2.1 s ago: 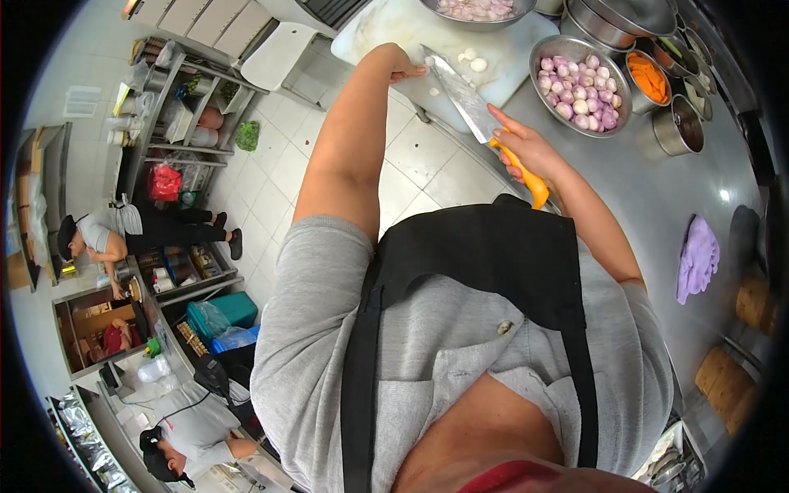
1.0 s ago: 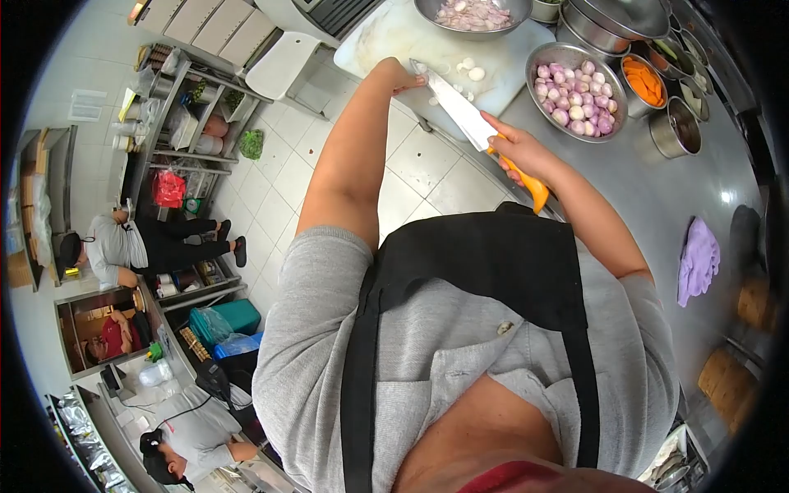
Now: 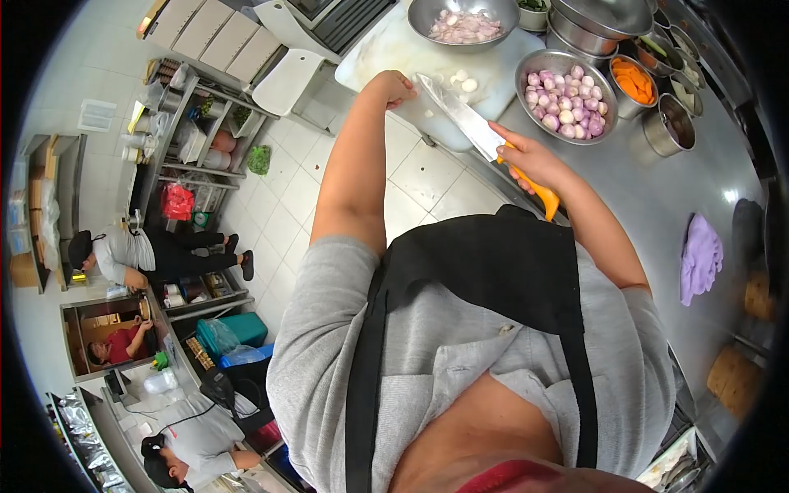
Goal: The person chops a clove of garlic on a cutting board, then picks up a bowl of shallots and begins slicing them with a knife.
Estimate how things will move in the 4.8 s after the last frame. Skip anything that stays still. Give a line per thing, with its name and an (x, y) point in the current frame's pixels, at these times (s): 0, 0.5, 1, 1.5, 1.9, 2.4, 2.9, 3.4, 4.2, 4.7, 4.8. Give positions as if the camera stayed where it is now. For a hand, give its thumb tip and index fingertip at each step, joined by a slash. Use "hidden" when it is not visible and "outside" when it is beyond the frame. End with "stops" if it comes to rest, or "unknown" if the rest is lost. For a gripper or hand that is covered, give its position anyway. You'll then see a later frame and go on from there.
yellow-handled chef's knife: (486, 141) (484, 136) (479, 141) (473, 136) (472, 133) (497, 136) (476, 142) (467, 133) (484, 139) (479, 147) (477, 146)
left hand: (420, 92)/(409, 85) (422, 93)/(412, 91) (419, 94)/(402, 96) (422, 94)/(404, 93) (422, 90)/(399, 93) (420, 90)/(404, 90) (419, 87)/(406, 89) (418, 89)/(400, 93) (409, 78)/(401, 81) stops
right hand: (502, 148)/(491, 123) (498, 142)/(489, 120) (494, 144)/(485, 126) (487, 141)/(478, 121) (484, 137)/(473, 115) (510, 144)/(499, 121) (489, 143)/(480, 126) (477, 135)/(470, 117) (495, 145)/(485, 120) (489, 147)/(483, 128) (489, 147)/(481, 128)

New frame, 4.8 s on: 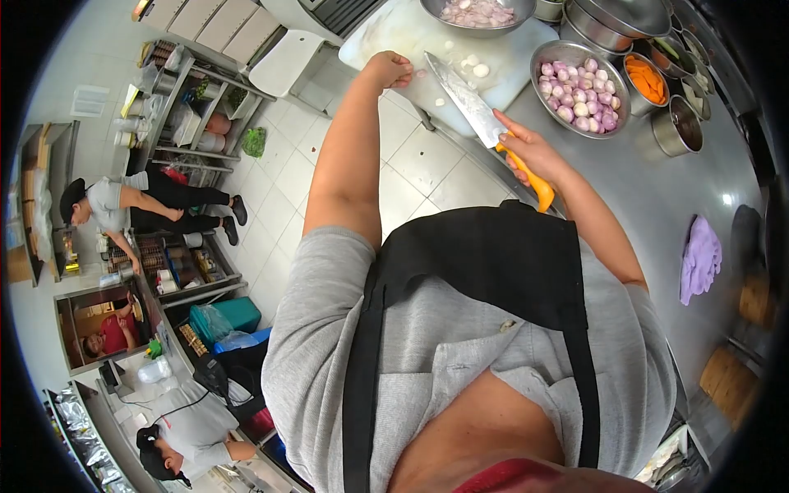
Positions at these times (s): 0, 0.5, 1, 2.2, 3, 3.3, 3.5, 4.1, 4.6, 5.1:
yellow-handled chef's knife: (489, 132) (489, 131) (490, 126) (494, 134) (482, 124) (497, 129) (508, 122) (511, 120) (504, 99) (517, 138)
pale sliced shallot pieces: (471, 65) (471, 65) (471, 65) (471, 65) (471, 65) (471, 65) (471, 65) (468, 64) (454, 68) (459, 82)
left hand: (418, 63)/(409, 62) (424, 74)/(400, 75) (426, 71)/(399, 75) (433, 72)/(412, 72) (429, 75)/(410, 73) (430, 70)/(410, 73) (428, 65)/(412, 68) (441, 86)/(464, 73) (446, 86)/(424, 45) (446, 53)/(436, 40)
right hand: (502, 134)/(494, 114) (500, 133)/(491, 113) (503, 128)/(491, 107) (506, 138)/(498, 115) (493, 126)/(485, 105) (510, 131)/(499, 108) (516, 135)/(504, 109) (535, 152)/(522, 122) (519, 133)/(513, 108) (533, 161)/(532, 136)

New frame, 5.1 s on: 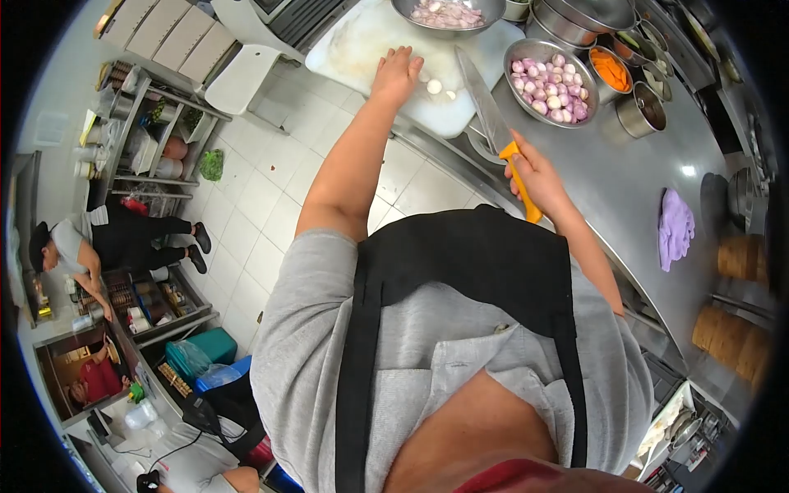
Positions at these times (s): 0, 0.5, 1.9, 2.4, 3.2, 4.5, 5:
yellow-handled chef's knife: (497, 133) (432, 117) (680, 127) (659, 130) (620, 123) (478, 117) (471, 116)
peeled purple shallot: hidden hidden hidden (579, 106) (530, 50) (414, 79) (415, 78)
left hand: (419, 55)/(407, 43) (443, 66)/(414, 48) (559, 52)/(558, 44) (580, 111)/(584, 101) (534, 41)/(530, 37) (417, 76)/(408, 67) (416, 79)/(409, 68)
right hand: (515, 154)/(511, 131) (443, 134)/(444, 111) (680, 159)/(685, 127) (661, 162)/(665, 130) (629, 166)/(631, 128) (505, 151)/(493, 116) (496, 147)/(481, 114)

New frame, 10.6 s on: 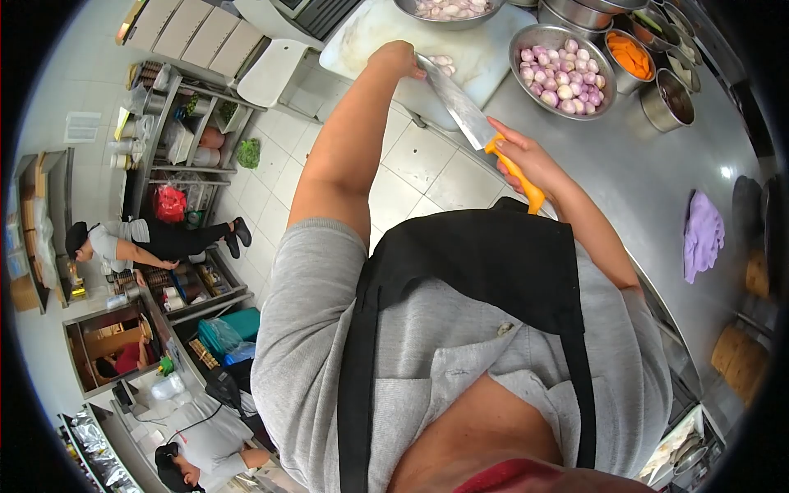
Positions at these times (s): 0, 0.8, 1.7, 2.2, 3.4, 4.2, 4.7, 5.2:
yellow-handled chef's knife: (478, 131) (494, 147) (502, 140) (501, 141) (500, 130) (470, 137) (458, 133) (451, 129)
left hand: (422, 76)/(408, 64) (410, 72)/(405, 65) (428, 77)/(393, 71) (432, 79)/(399, 69) (413, 66)/(394, 73) (400, 81)/(383, 82) (405, 76)/(380, 83) (405, 73)/(380, 84)
right hand: (499, 140)/(489, 122) (517, 159)/(505, 133) (525, 150)/(513, 129) (522, 151)/(511, 130) (518, 143)/(506, 118) (492, 146)/(481, 126) (478, 143)/(470, 123) (469, 138)/(460, 118)

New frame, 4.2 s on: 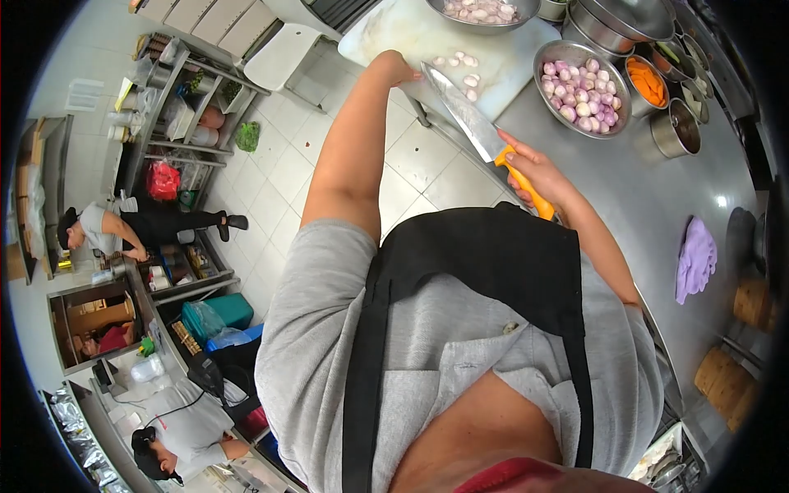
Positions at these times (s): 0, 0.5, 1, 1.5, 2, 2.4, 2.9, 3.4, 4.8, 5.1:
yellow-handled chef's knife: (488, 142) (477, 137) (470, 132) (509, 139) (504, 115) (534, 129) (475, 115) (465, 97) (682, 136) (673, 149)
left hand: (419, 78)/(401, 77) (425, 74)/(399, 77) (425, 71)/(398, 78) (427, 59)/(409, 61) (459, 91)/(485, 82) (435, 61)/(431, 42) (482, 65)/(437, 39) (437, 26)/(421, 15) (573, 54)/(581, 50) (568, 61)/(570, 61)
right hand: (510, 153)/(500, 133) (497, 149)/(489, 128) (488, 142)/(480, 122) (529, 157)/(516, 128) (532, 146)/(515, 121) (554, 164)/(549, 134) (489, 139)/(489, 114) (484, 122)/(476, 93) (684, 179)/(690, 147) (674, 192)/(681, 161)

